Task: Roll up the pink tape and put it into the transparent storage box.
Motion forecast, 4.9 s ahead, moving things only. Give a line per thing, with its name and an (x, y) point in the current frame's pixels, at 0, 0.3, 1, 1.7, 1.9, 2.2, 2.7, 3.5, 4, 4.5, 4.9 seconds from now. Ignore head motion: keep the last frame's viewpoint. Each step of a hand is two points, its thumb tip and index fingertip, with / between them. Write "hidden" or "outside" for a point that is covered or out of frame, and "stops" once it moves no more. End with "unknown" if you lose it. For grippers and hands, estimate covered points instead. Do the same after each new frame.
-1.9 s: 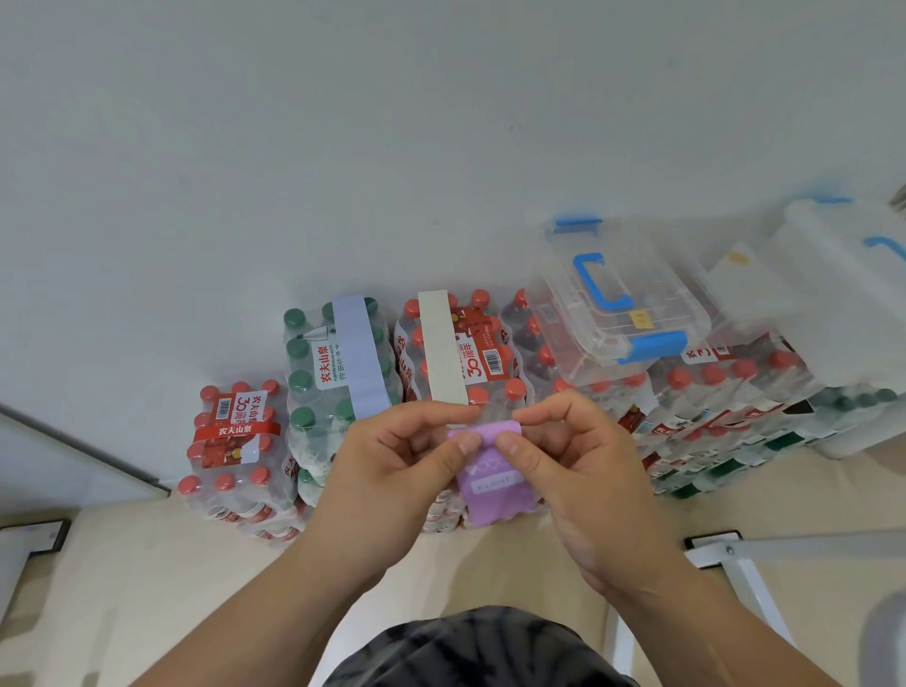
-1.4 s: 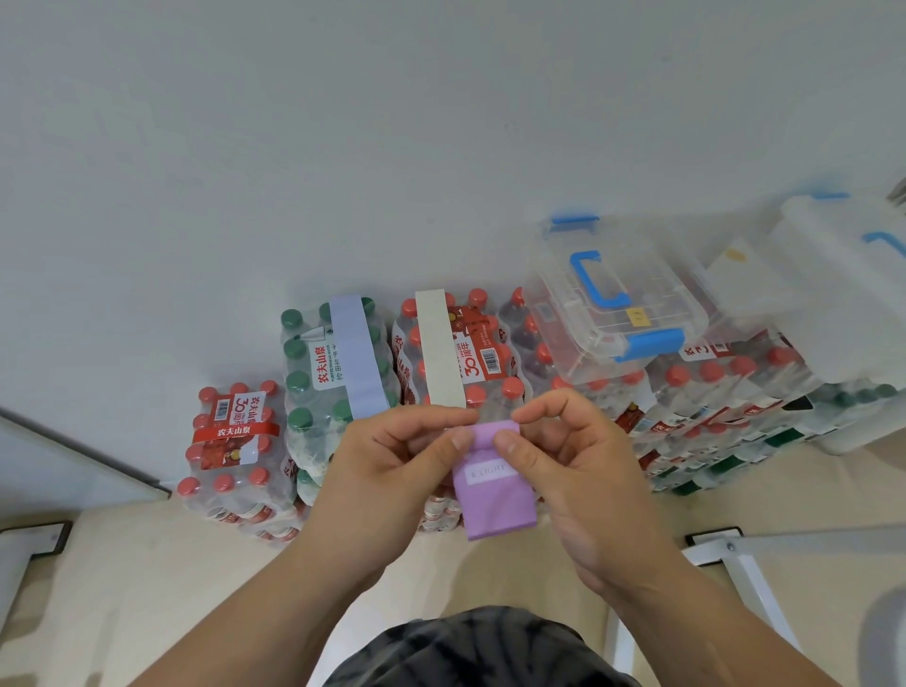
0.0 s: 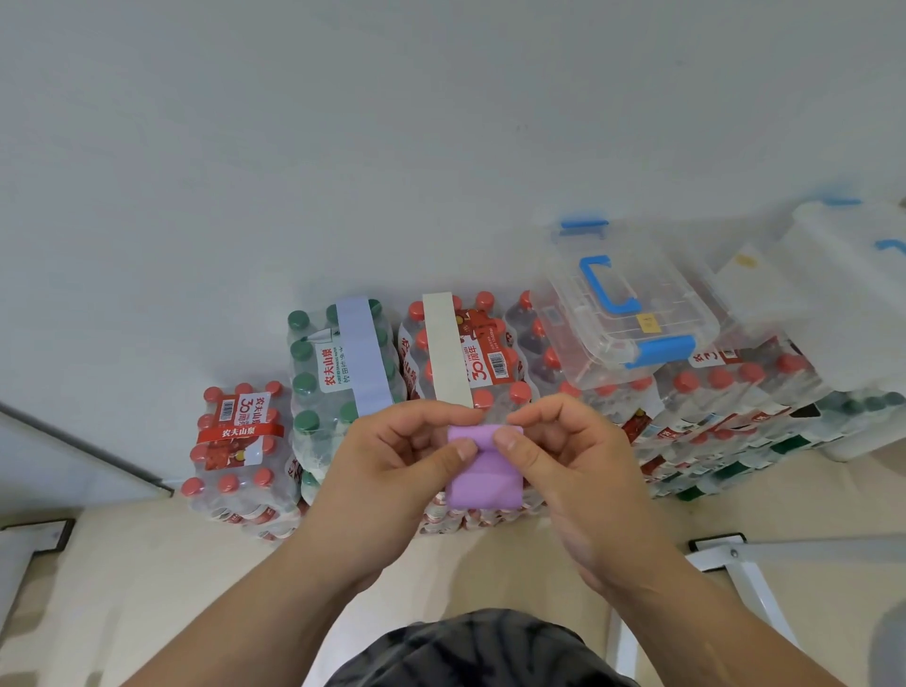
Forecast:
pink tape: (484, 467) (466, 466) (446, 471) (592, 415) (655, 368) (710, 352) (713, 330) (669, 326) (703, 335) (747, 340) (631, 274)
transparent box lid with blue handle: (626, 290) (626, 290) (626, 290) (626, 290) (626, 290) (626, 290) (626, 290) (608, 288) (598, 314) (606, 300) (614, 308)
transparent storage box with blue latches: (617, 312) (617, 312) (617, 312) (617, 312) (617, 312) (617, 312) (617, 312) (601, 302) (594, 324) (599, 315) (608, 322)
left hand: (469, 444)/(479, 421) (449, 436)/(463, 423) (440, 474)/(448, 456) (587, 424)/(599, 403) (651, 378)/(660, 353) (715, 362)/(717, 345) (713, 347)/(716, 325) (588, 345)/(600, 320) (638, 391)/(631, 369) (679, 367)/(658, 350) (577, 286)/(554, 255)
right hand: (501, 435)/(508, 425) (482, 443)/(488, 430) (460, 477)/(466, 458) (601, 423)/(610, 391) (694, 371)/(666, 353) (713, 356)/(703, 356) (711, 333)/(703, 334) (682, 320)/(668, 325) (712, 329)/(700, 331) (760, 338)/(738, 346) (642, 259)/(624, 287)

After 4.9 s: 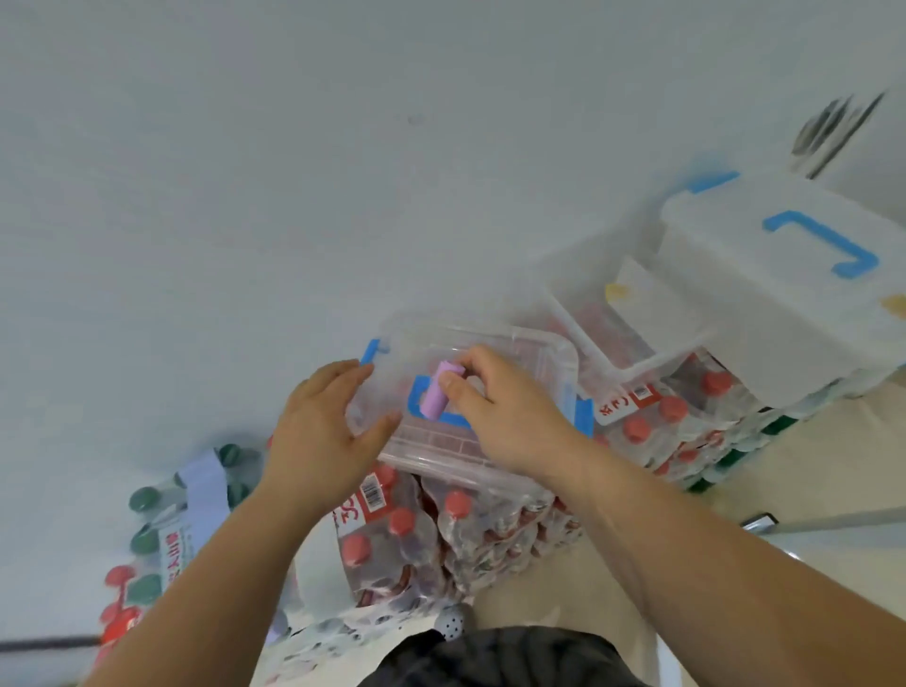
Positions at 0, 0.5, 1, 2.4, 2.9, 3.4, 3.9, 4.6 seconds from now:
pink tape: (440, 390) (424, 394) (425, 391) (599, 442) (584, 443) (572, 464) (574, 449) (442, 435)
transparent box lid with blue handle: (474, 397) (463, 394) (461, 395) (457, 395) (464, 391) (457, 391) (435, 369) (211, 514)
transparent storage box with blue latches: (474, 412) (466, 409) (465, 411) (459, 408) (466, 415) (459, 422) (464, 430) (452, 420)
left hand: (393, 410)/(370, 369) (374, 419)/(366, 354) (395, 424)/(370, 361) (520, 520)/(520, 459) (504, 481)/(499, 449) (492, 474)/(495, 447) (463, 457)/(462, 425) (303, 509)/(283, 492)
right hand: (447, 369)/(438, 406) (428, 380)/(416, 402) (430, 373)/(421, 397) (611, 430)/(599, 444) (592, 430)/(583, 445) (576, 445)/(570, 470) (572, 433)/(573, 443) (438, 416)/(444, 434)

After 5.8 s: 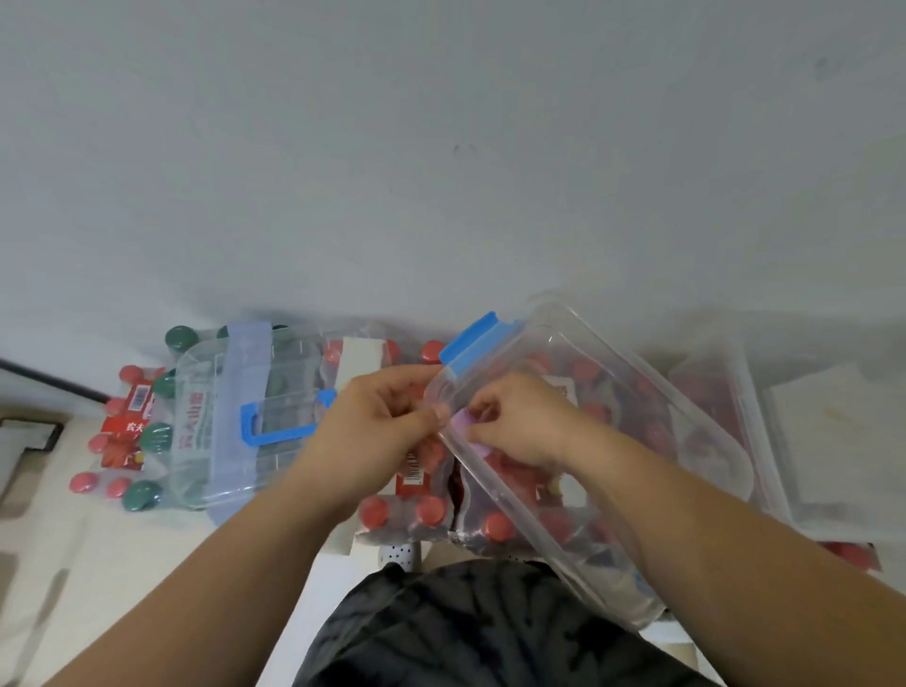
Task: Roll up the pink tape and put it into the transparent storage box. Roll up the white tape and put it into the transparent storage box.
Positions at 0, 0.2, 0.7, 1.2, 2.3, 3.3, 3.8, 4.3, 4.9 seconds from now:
pink tape: (469, 429) (470, 421) (477, 415) (419, 414) stops
transparent box lid with blue handle: (280, 411) (280, 411) (280, 411) (227, 420) (222, 398) (605, 456) (592, 447) (598, 457) (612, 455)
left hand: (445, 410)/(461, 377) (456, 392)/(477, 361) (464, 386)/(486, 355) (348, 364)/(349, 338) (148, 397)/(132, 367) (545, 401)/(549, 366) (555, 439)/(528, 352) (688, 608)/(722, 498) (680, 612)/(720, 498)
right hand: (457, 421)/(473, 433) (462, 414)/(479, 430) (470, 410)/(489, 432) (375, 311)/(379, 310) (289, 387)/(336, 347) (695, 554)/(720, 524) (660, 546)/(703, 511) (704, 567)/(722, 544) (697, 536)/(714, 543)

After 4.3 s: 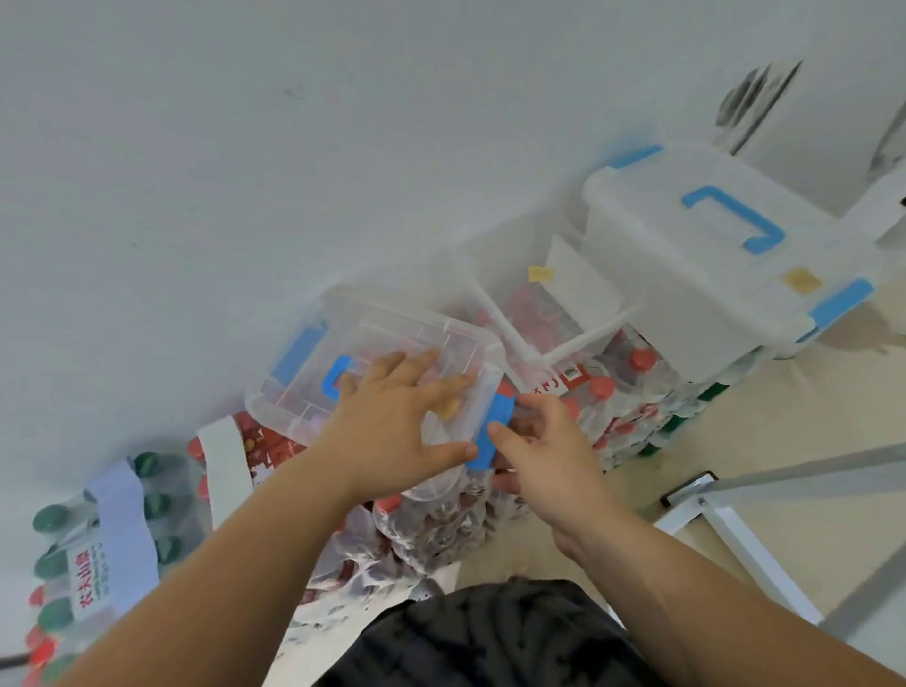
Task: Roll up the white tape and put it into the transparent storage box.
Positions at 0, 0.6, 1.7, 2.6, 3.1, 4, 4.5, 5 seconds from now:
white tape: (226, 472) (226, 472) (226, 472) (226, 472) (167, 540) (116, 533) outside outside
transparent box lid with blue handle: (379, 390) (386, 382) (396, 388) (408, 371) stops
transparent storage box with blue latches: (388, 402) (390, 399) (402, 402) (417, 384) (408, 382) stops
left hand: (478, 450)/(474, 366) (474, 456)/(473, 366) (288, 359)/(288, 332) (211, 409)/(208, 390) (186, 474)/(174, 447) (158, 449)/(169, 453) (107, 526)/(94, 514) (273, 570)/(270, 561)
right hand: (491, 419)/(505, 397) (478, 401)/(495, 399) (308, 397)/(341, 340) (255, 386)/(272, 347) (231, 434)/(226, 412) (185, 431)/(189, 434) (152, 507)/(140, 505) (296, 544)/(291, 556)

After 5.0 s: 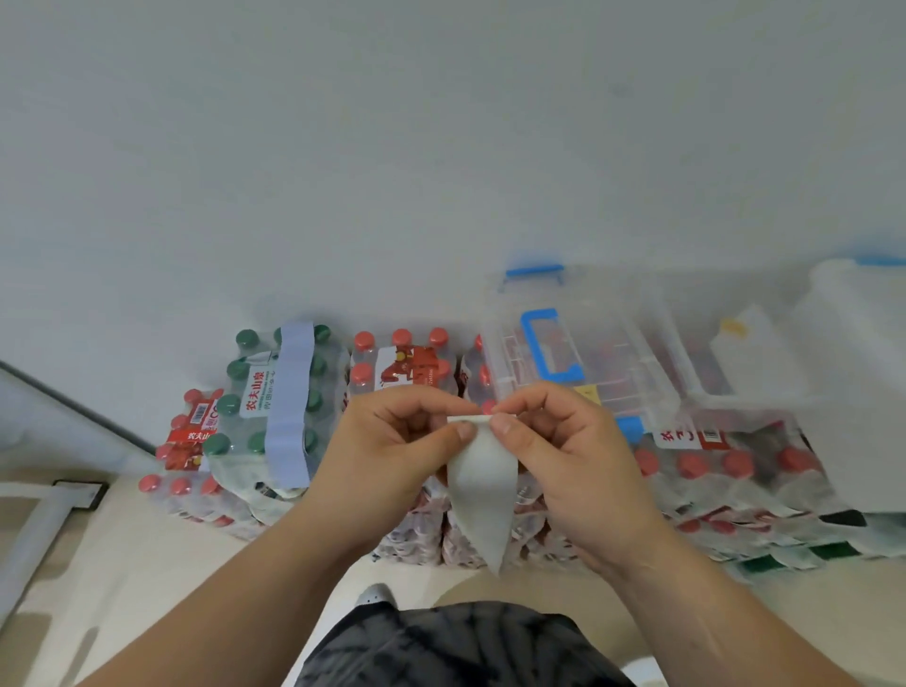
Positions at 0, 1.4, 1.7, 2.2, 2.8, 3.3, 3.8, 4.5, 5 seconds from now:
white tape: (483, 484) (533, 498) (533, 516) (535, 542) (543, 526) (545, 494) (544, 504) (551, 502) (565, 489)
left hand: (466, 428)/(484, 414) (516, 424)/(525, 432) (526, 445)/(536, 441) (537, 476)/(544, 465) (520, 444)/(541, 444) (528, 440)/(551, 439) (540, 441)/(549, 438) stops
right hand: (491, 419)/(492, 422) (540, 430)/(542, 424) (538, 449)/(544, 449) (546, 472)/(554, 472) (545, 453)/(544, 446) (551, 443)/(549, 434) (549, 447)/(550, 439) (553, 444)/(554, 434) (559, 445)/(565, 434)

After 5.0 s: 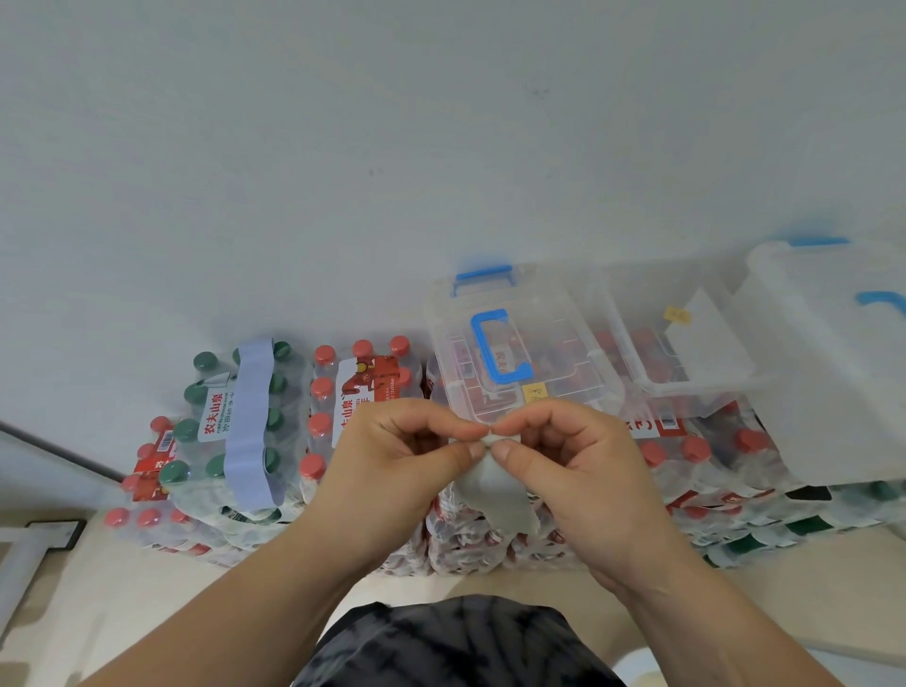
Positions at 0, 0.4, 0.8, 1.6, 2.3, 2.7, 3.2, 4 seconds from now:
white tape: (495, 489) (484, 504) (492, 496) (510, 482) (511, 469) (503, 476) (528, 474) (525, 467)
left hand: (476, 449)/(483, 436) (481, 435)/(491, 428) (482, 455)/(490, 444) (497, 447)/(512, 430) (494, 425)/(502, 407) (494, 414)/(506, 401) (511, 434)/(520, 413) (508, 435)/(512, 418)
right hand: (492, 445)/(493, 433) (491, 441)/(489, 437) (493, 451)/(490, 440) (510, 439)/(514, 429) (517, 426)/(534, 389) (511, 426)/(527, 391) (535, 436)/(543, 420) (524, 438)/(537, 414)

